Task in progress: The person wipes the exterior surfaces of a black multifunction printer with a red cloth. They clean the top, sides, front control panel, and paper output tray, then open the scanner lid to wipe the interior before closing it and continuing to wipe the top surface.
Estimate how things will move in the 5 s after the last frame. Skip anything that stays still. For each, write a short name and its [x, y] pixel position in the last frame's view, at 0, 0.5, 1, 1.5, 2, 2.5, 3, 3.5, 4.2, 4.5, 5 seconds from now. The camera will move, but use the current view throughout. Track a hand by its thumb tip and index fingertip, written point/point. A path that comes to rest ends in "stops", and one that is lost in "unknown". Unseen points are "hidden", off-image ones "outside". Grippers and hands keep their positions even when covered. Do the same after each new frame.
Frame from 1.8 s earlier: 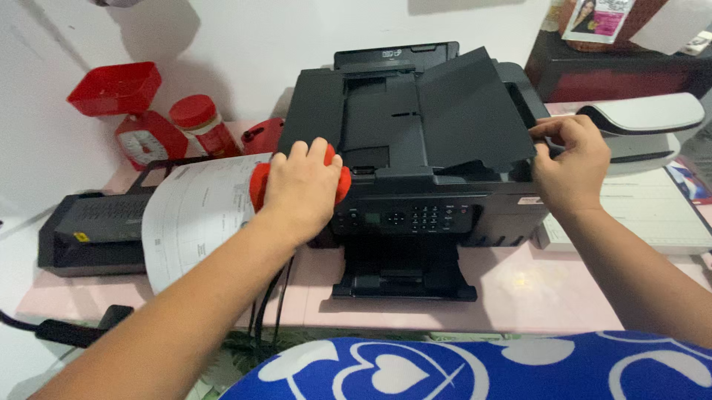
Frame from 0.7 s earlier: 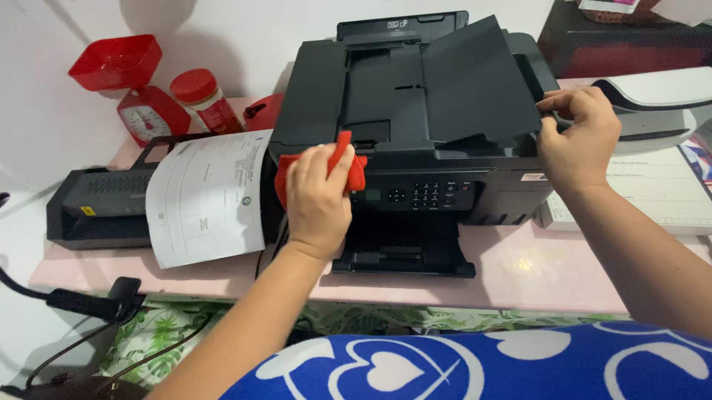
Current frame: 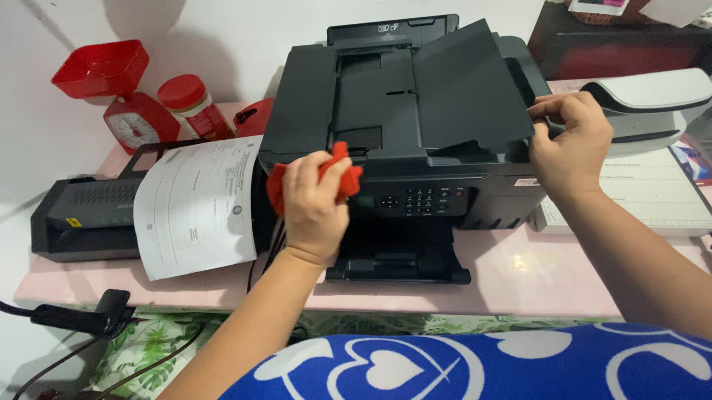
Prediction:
red cloth: [316, 179] [302, 177] [318, 178] [332, 178] [344, 183] [314, 185] [319, 184] [422, 162] [303, 198] [421, 182] [375, 191]
left hand: [338, 191]/[347, 163] [326, 188]/[329, 163] [337, 197]/[348, 170] [352, 190]/[362, 164] [364, 203]/[361, 177] [326, 193]/[325, 171] [332, 188]/[332, 173] [451, 192]/[477, 166] [333, 206]/[348, 179] [456, 187]/[469, 165] [408, 196]/[422, 182]
right hand: [542, 121]/[533, 120] [538, 121]/[533, 118] [542, 123]/[534, 116] [538, 122]/[532, 118] [541, 122]/[535, 120] [542, 121]/[533, 120] [540, 123]/[533, 119] [537, 122]/[530, 116] [541, 119]/[536, 109] [541, 124]/[538, 111] [528, 114]/[524, 112]

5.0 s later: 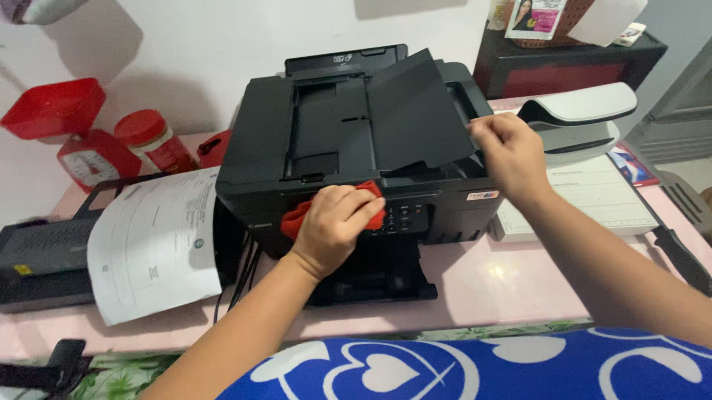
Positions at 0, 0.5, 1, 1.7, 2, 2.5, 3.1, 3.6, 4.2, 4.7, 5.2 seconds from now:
red cloth: [334, 211] [290, 233] [319, 160] [452, 159] [446, 113] [417, 132] [402, 124] [412, 143] [405, 77] [491, 80] [512, 188]
black document feeder cover flap: [418, 113] [358, 81] [333, 117] stops
left hand: [367, 214]/[379, 199] [288, 218]/[293, 195] [310, 122]/[290, 101] [390, 150]/[353, 113] [388, 154]/[354, 115] [389, 151]/[349, 112] [366, 141]/[355, 114] stops
right hand: [477, 129]/[473, 126] [358, 134]/[357, 83] [347, 150]/[334, 147] [454, 170]/[447, 136] [454, 98]/[441, 84] [413, 154]/[394, 130] [384, 136]/[368, 124] [425, 163]/[410, 157] [398, 99]/[392, 84] [491, 77]/[479, 79] [535, 165]/[520, 160]

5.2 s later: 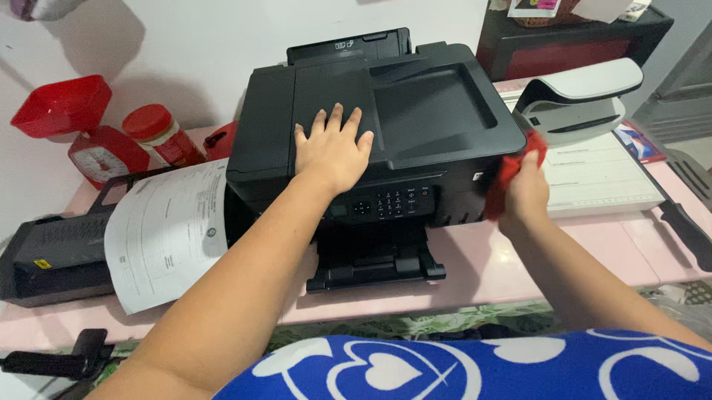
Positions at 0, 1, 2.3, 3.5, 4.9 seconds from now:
red cloth: [513, 176] [437, 213] [491, 204] [392, 195] [389, 229]
left hand: [367, 135]/[354, 109] [363, 135]/[352, 110] [360, 138]/[348, 113] [316, 133]/[320, 118] [360, 322]/[372, 283]
right hand: [536, 152]/[520, 148] [454, 190]/[436, 194] [486, 197]/[499, 185] [380, 214]/[373, 194] [394, 253]/[385, 219]

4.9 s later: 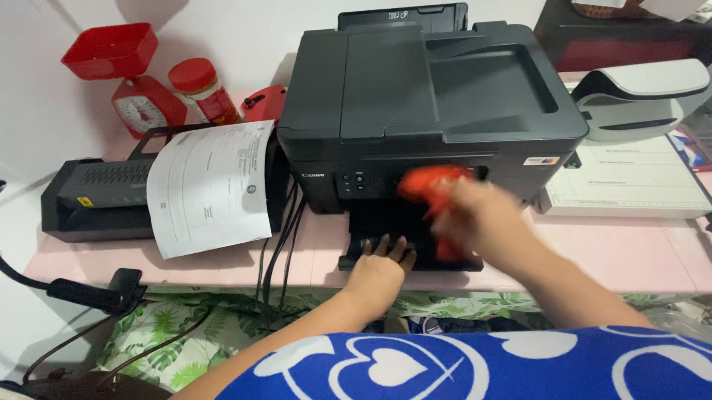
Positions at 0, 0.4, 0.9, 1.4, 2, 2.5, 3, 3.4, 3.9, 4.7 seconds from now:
red cloth: [439, 202] [422, 222] [389, 241] [385, 223] [388, 222] [442, 246] [433, 229] [430, 226] [429, 226] [433, 230]
left hand: [390, 293]/[406, 257] [363, 272]/[362, 250] [359, 275]/[349, 243] [359, 275]/[346, 235] [358, 274]/[345, 233] [341, 266]/[348, 250] [365, 274]/[375, 232] [368, 275]/[371, 231] [364, 274]/[365, 209] [360, 278]/[349, 208]
right hand: [442, 227]/[436, 192] [413, 235]/[406, 203] [379, 264]/[370, 244] [365, 236]/[370, 207] [378, 232]/[377, 217] [435, 242]/[443, 231] [384, 248]/[386, 216] [382, 229]/[378, 199] [376, 233]/[377, 202] [385, 235]/[399, 205]

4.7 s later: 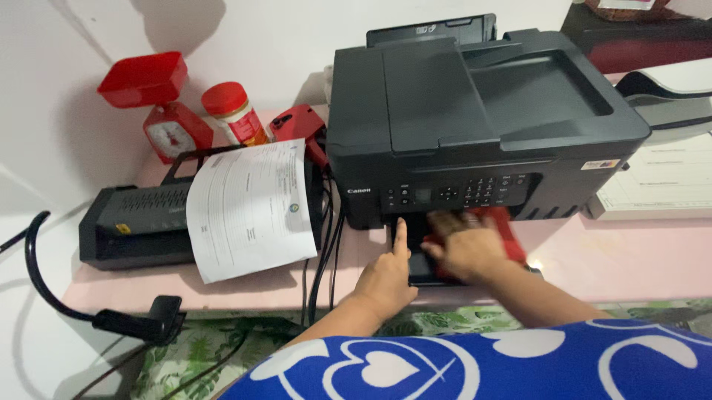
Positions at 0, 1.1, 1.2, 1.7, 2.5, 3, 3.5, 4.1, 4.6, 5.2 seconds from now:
red cloth: [481, 239] [429, 279] [425, 279] [456, 253] [455, 260] [456, 271] [556, 275] [512, 271] [514, 267] [508, 265]
left hand: [411, 289]/[397, 218] [403, 281]/[396, 251] [399, 271]/[395, 257] [402, 256]/[402, 257] [400, 256]/[399, 256] [399, 256]/[399, 256] [399, 256]/[399, 255] [397, 257]/[398, 260] stops
right hand: [431, 245]/[441, 215] [420, 293]/[415, 271] [415, 288]/[410, 268] [452, 246]/[453, 235] [440, 257]/[439, 248] [434, 258]/[431, 246] [516, 257]/[504, 262] [482, 269]/[486, 252] [485, 261]/[487, 247] [475, 255]/[477, 245]

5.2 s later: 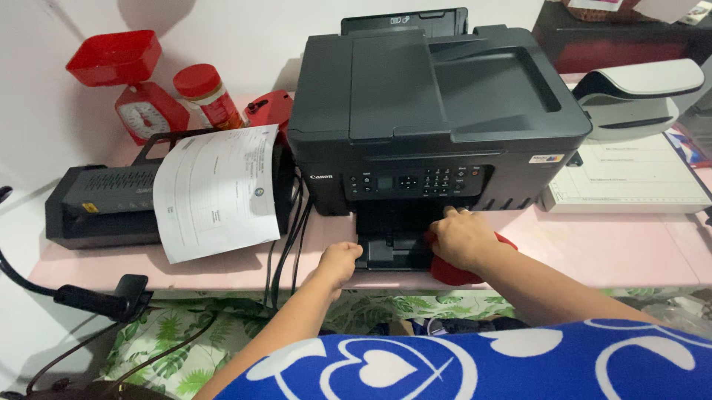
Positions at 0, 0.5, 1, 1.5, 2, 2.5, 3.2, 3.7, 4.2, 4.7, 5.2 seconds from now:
red cloth: [465, 256] [591, 155] [542, 106] [517, 41] outside [449, 7] outside [389, 1] [423, 1] outside [367, 0]
black extendable printer paper support: [404, 22] [404, 22] [404, 22] [404, 22] [401, 16] [397, 23] [394, 15] [405, 6] [393, 1] outside outside
left hand: [360, 249]/[361, 249] [368, 262]/[354, 262] [410, 102]/[400, 93] [405, 99]/[386, 74] [450, 100]/[411, 57] stops
right hand: [434, 246]/[438, 236] [562, 135]/[554, 130] [541, 115]/[533, 105] [496, 33]/[489, 34] [435, 4]/outside [426, 8]/outside outside [363, 9]/[354, 0] [376, 15]/[370, 5] [379, 19]/[371, 8] [362, 19]/[351, 7]

